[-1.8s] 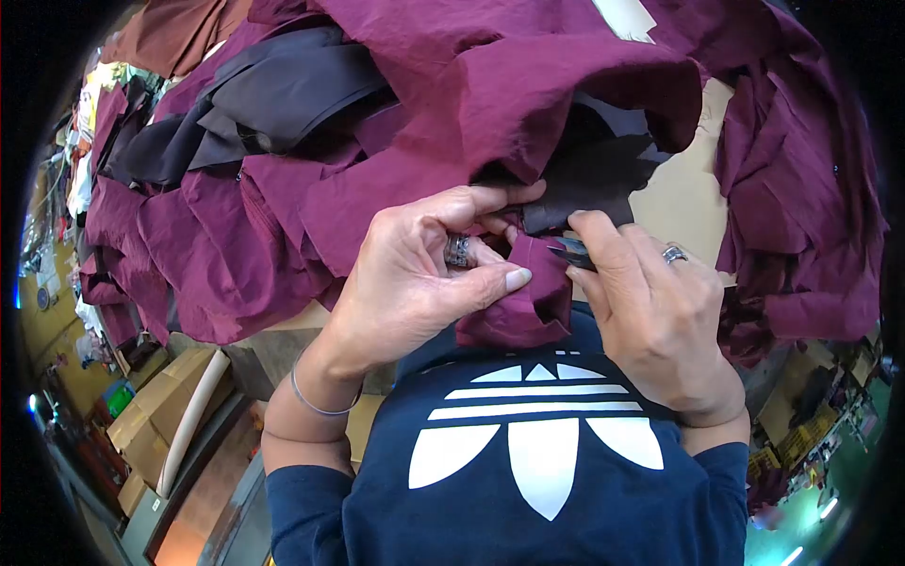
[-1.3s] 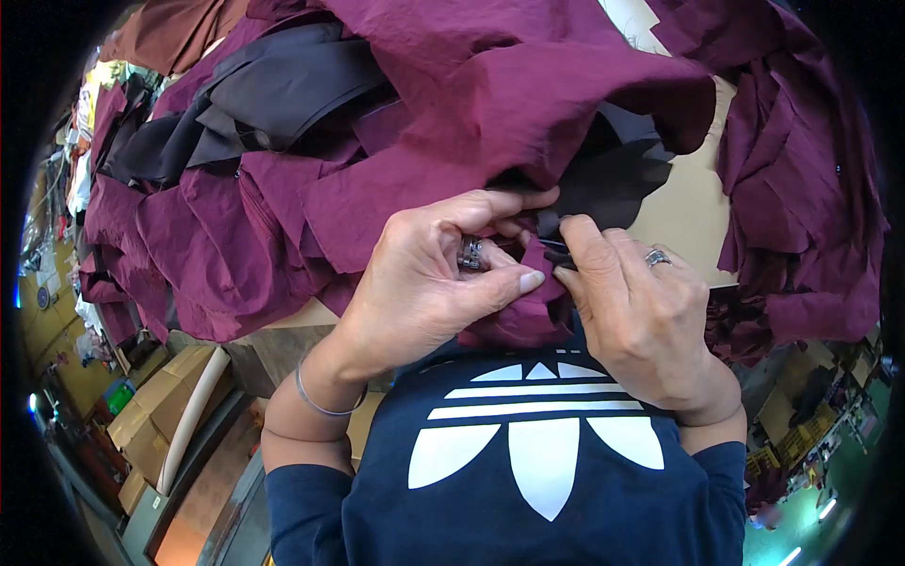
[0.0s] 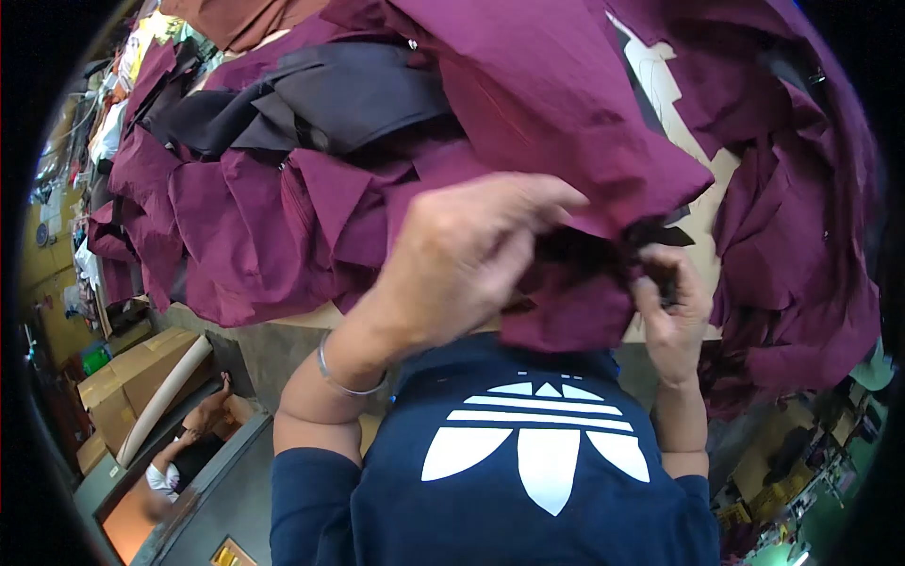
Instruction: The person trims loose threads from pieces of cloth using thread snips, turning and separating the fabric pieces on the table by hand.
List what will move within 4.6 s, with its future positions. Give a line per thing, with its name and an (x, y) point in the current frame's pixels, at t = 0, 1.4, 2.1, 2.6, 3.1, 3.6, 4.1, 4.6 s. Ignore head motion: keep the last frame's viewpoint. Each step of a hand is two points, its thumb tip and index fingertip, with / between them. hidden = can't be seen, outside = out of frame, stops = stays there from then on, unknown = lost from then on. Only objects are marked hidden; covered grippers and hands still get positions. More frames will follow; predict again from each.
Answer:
black thread snips: (651, 276) (606, 370) (625, 325) (645, 298) (661, 276) (699, 212) (611, 270) (602, 271)
maroon garment piece with dark lining and zipper: (559, 156) (434, 169) (482, 176) (531, 183) (536, 198) stops
left hand: (529, 216)/(570, 192) (508, 153)/(547, 123) (483, 177)/(552, 133) (584, 298)/(562, 274) (574, 309)/(566, 280) (586, 294)/(591, 265) (573, 275)/(595, 243) (582, 287)/(597, 232)
right hand: (638, 276)/(641, 255) (546, 327)/(559, 260) (594, 307)/(594, 302) (652, 229)/(651, 223) (656, 270)/(646, 239) (669, 221)/(668, 168) (614, 288)/(619, 243) (615, 288)/(623, 254)

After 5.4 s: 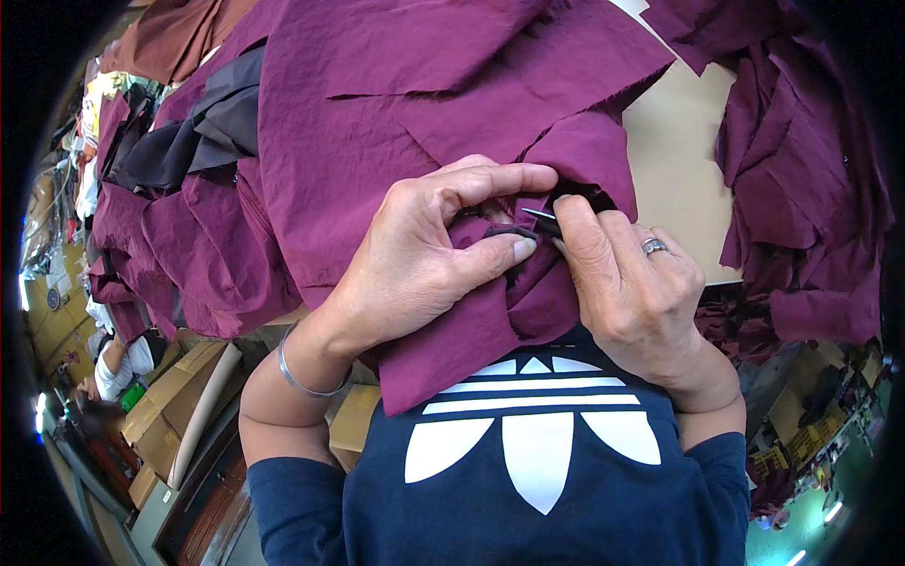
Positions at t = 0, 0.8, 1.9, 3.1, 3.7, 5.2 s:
black thread snips: (546, 222) (544, 223) (250, 181) (721, 112) (655, 96) (702, 155)
maroon garment piece with dark lining and zipper: (438, 149) (443, 149) (411, 93) (573, 25) (533, 65) (564, 55)
left hand: (533, 253)/(548, 179) (535, 256)/(550, 184) (384, 332)/(440, 278) (625, 128)/(609, 73) (633, 174)/(601, 130) (661, 157)/(644, 102)
right hand: (588, 239)/(573, 196) (581, 237)/(573, 203) (316, 104)/(240, 102) (687, 122)/(678, 68) (624, 113)/(622, 66) (694, 177)/(686, 130)

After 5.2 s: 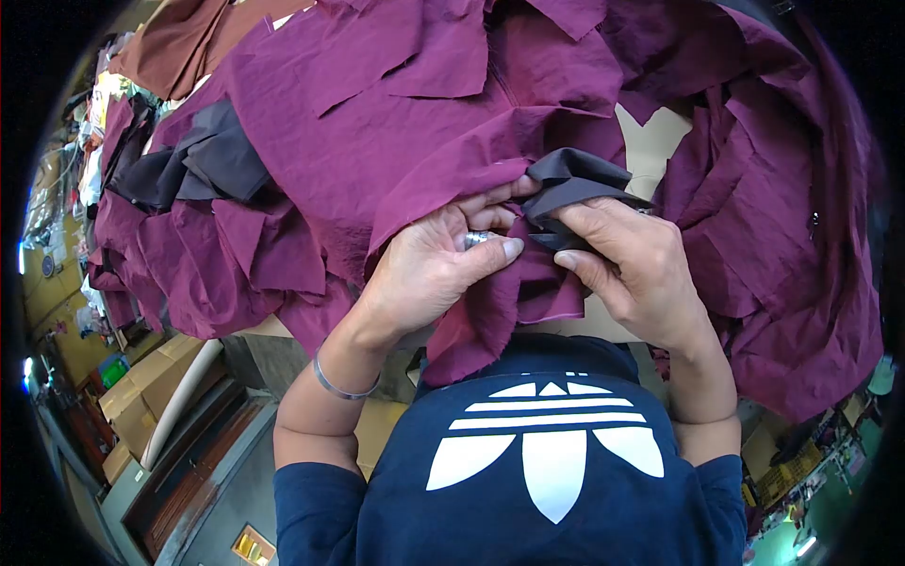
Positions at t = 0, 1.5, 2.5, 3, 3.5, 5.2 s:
black thread snips: (573, 238) (553, 232) (596, 250) (578, 165) (534, 211) hidden
maroon garment piece with dark lining and zipper: (431, 149) (441, 153) (448, 144) (445, 153) (465, 143) hidden
left hand: (519, 243)/(525, 180) (535, 251)/(547, 201) (507, 255)/(509, 213) (563, 332)/(585, 315) (504, 95)/(515, 59) unknown
right hand: (560, 260)/(555, 213) (578, 253)/(567, 213) (594, 275)/(589, 226) (551, 166)/(570, 147) (551, 226)/(547, 180) unknown

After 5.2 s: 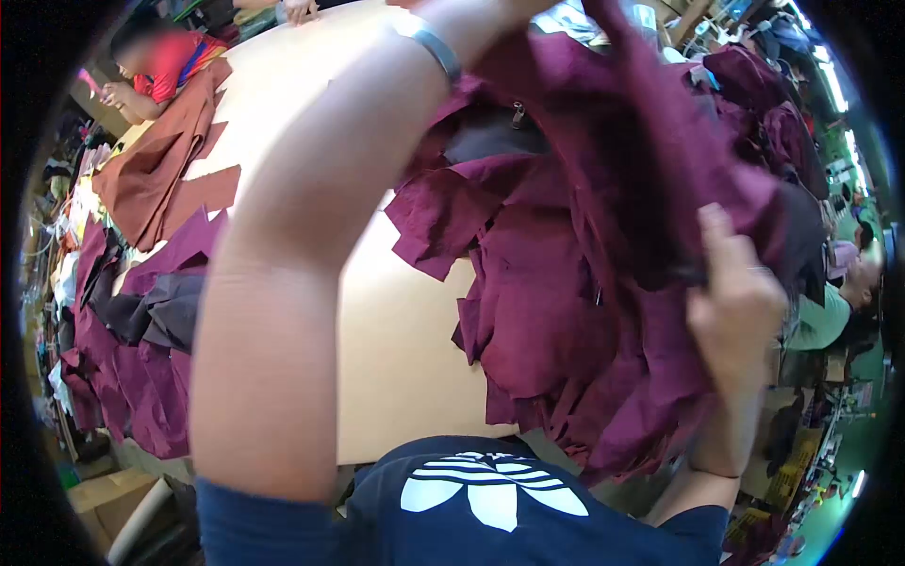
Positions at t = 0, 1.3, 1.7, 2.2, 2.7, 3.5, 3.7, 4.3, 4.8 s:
black thread snips: (689, 273) (209, 350) (214, 230) (205, 272) hidden hidden hidden (218, 331) (185, 364)
maroon garment piece with dark lining and zipper: (658, 177) (427, 196) stops
maroon garment piece with dark lining and zipper: (158, 340) (166, 377) (162, 355) (160, 329) (107, 348) (174, 342) (131, 352) (137, 359) (121, 375)
left hand: outside (210, 364)/(190, 339) (188, 367)/(169, 349) (187, 347)/(169, 323) (105, 324)/(108, 309) (190, 345)/(189, 332) (132, 381)/(136, 360) (136, 375)/(141, 363) (177, 356)/(149, 334)
right hand: (717, 284)/(712, 208) (213, 358)/(190, 315) (215, 241)/(212, 234) (216, 268)/(196, 256) (200, 305)/(192, 293) (265, 272)/(259, 265) (237, 298)/(227, 286) (216, 338)/(201, 293) (180, 364)/(167, 348)

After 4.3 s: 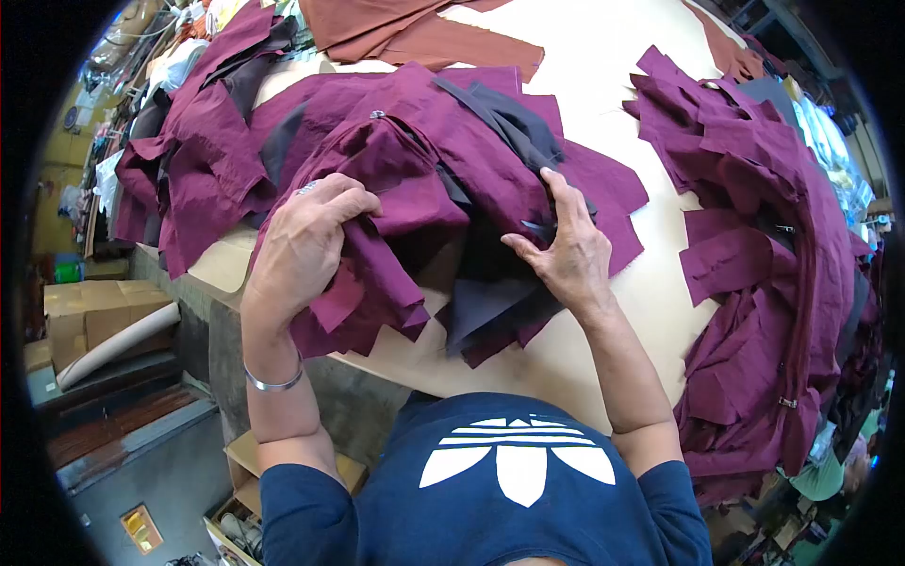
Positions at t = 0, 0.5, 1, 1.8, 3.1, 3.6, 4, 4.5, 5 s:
black thread snips: (539, 231) (583, 282) (624, 341) (574, 342) (621, 272) (566, 316) (537, 319) (563, 285) (565, 303)
maroon garment piece with dark lining and zipper: (424, 205) (417, 222) (433, 261) (424, 282) (455, 285) (442, 279) (444, 285) (441, 284) (452, 292)
left hand: (339, 219)/(368, 205) (457, 229)/(443, 172) (408, 287)/(429, 266) (481, 378)/(487, 350) (501, 347)/(527, 329) (495, 332)/(533, 280) (501, 329)/(547, 286) (492, 324)/(492, 282) (484, 353)/(504, 343)
right hand: (515, 234)/(548, 172) (536, 266)/(536, 231) (581, 343)/(574, 330) (556, 351)/(538, 301) (614, 240)/(598, 252) (557, 324)/(548, 292) (533, 333)/(536, 297) (529, 291)/(527, 278) (555, 295)/(542, 273)

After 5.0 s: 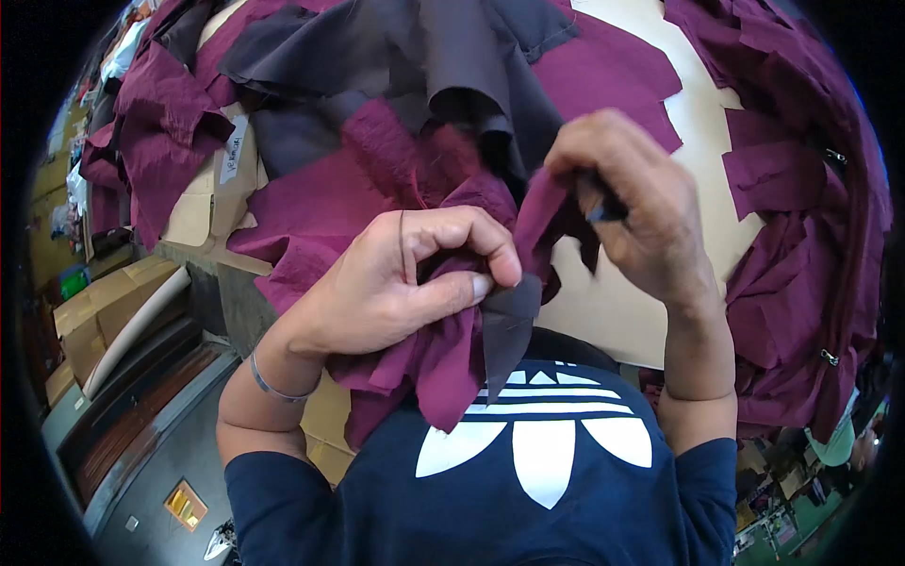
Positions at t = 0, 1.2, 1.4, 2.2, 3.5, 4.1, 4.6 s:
black thread snips: (600, 201) (574, 260) (607, 245) (551, 227) (526, 227) (593, 232) (541, 144)
maroon garment piece with dark lining and zipper: (424, 191) (432, 183) (433, 181) (438, 181) (440, 179) (440, 172) (439, 185)
left hand: (480, 279)/(509, 262) (488, 242)/(505, 212) (499, 241)/(516, 204) (496, 237)/(509, 205) (504, 244)/(530, 202) (512, 246)/(508, 184) (476, 255)/(495, 239)
right hand: (583, 190)/(561, 153) (560, 262)/(557, 232) (573, 264)/(587, 187) (559, 242)/(555, 194) (566, 245)/(551, 202) (584, 237)/(576, 168) (517, 168)/(531, 151)

